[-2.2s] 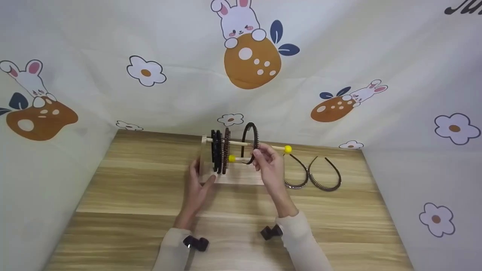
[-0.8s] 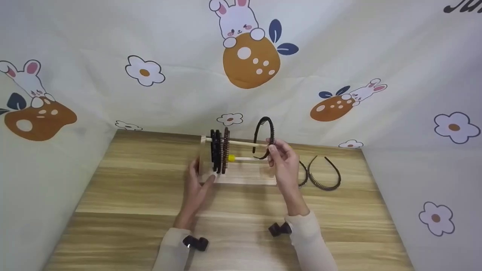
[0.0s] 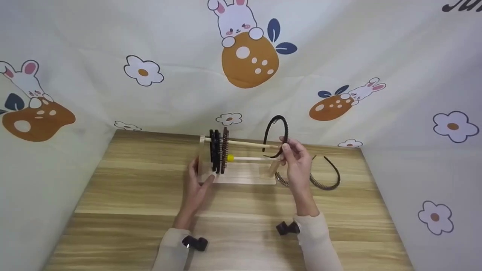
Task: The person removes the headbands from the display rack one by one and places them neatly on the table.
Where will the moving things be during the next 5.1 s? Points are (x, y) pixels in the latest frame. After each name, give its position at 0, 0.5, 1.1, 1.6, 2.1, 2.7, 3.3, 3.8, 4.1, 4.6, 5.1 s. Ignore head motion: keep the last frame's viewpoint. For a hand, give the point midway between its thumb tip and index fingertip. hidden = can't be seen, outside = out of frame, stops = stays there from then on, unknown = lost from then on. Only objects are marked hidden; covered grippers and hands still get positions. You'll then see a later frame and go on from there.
black toothed headband: (276, 136) (285, 137) (294, 135) (301, 140) (308, 145) (311, 151) (315, 158) (322, 164) (330, 167) (346, 173) (358, 174)
right hand: (279, 144) (288, 144) (296, 144) (300, 151) (305, 157) (311, 164) (315, 174) (323, 183) (332, 187) (348, 193) (360, 194)

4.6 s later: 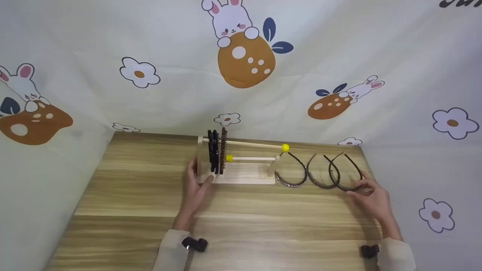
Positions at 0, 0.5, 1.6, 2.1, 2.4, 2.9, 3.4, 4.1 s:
black toothed headband: (345, 172) (358, 173) (356, 178) stops
right hand: (348, 192) (360, 192) (358, 196) (358, 194) (354, 188) (320, 180) (283, 177) (239, 172)

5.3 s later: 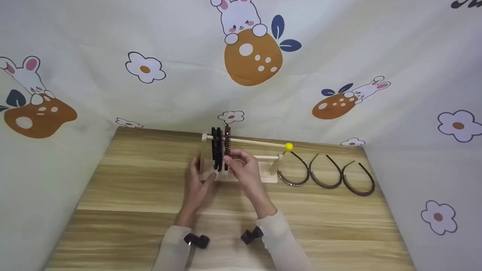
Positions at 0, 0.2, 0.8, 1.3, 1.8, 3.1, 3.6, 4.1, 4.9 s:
reddish-brown toothed headband: (227, 147) (228, 147) (230, 145) (235, 141) (237, 138) (265, 135) (273, 136) (285, 134) (300, 134)
right hand: (222, 158) (223, 159) (228, 156) (235, 152) (240, 151) (268, 148) (277, 149) (288, 148) (302, 148)

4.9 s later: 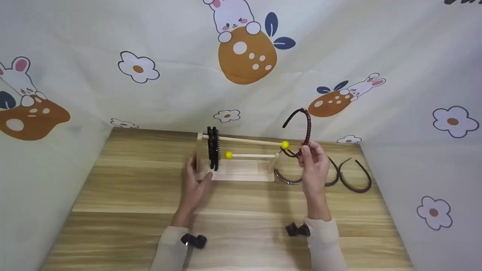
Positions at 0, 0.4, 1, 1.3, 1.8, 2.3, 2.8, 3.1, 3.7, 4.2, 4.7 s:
reddish-brown toothed headband: (297, 132) (302, 137) (309, 145) (309, 153) (306, 172) (293, 188) (293, 196) (292, 202) (291, 207) stops
right hand: (299, 146) (303, 152) (304, 166) (306, 175) (306, 195) (301, 213) (302, 221) (300, 226) (300, 230) (297, 230) (280, 208)

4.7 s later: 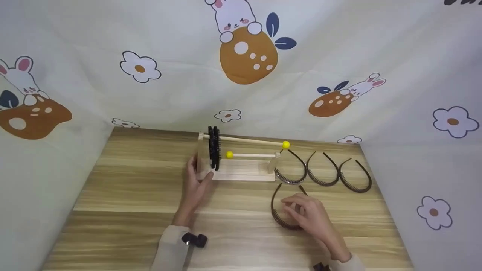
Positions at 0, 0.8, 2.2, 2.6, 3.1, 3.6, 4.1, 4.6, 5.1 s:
black toothed headband: (217, 148) (217, 148) (217, 148) (217, 148) (221, 147) (223, 143) (228, 138) (233, 133) (241, 132)
right hand: (281, 207) (255, 180) (216, 154) (212, 156) (216, 153) (221, 152) (227, 149) (233, 145) (242, 144)

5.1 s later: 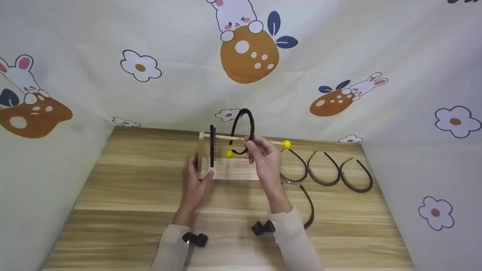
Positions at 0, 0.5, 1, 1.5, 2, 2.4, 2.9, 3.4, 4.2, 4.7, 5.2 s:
black toothed headband: (242, 132) (256, 131) (270, 132) (280, 134) (291, 135) (299, 137) (309, 145) (311, 152) (316, 175) (320, 183) (328, 193)
right hand: (243, 143) (257, 143) (271, 143) (282, 145) (292, 146) (300, 149) (309, 159) (309, 171) (321, 194) (324, 206) (333, 216)

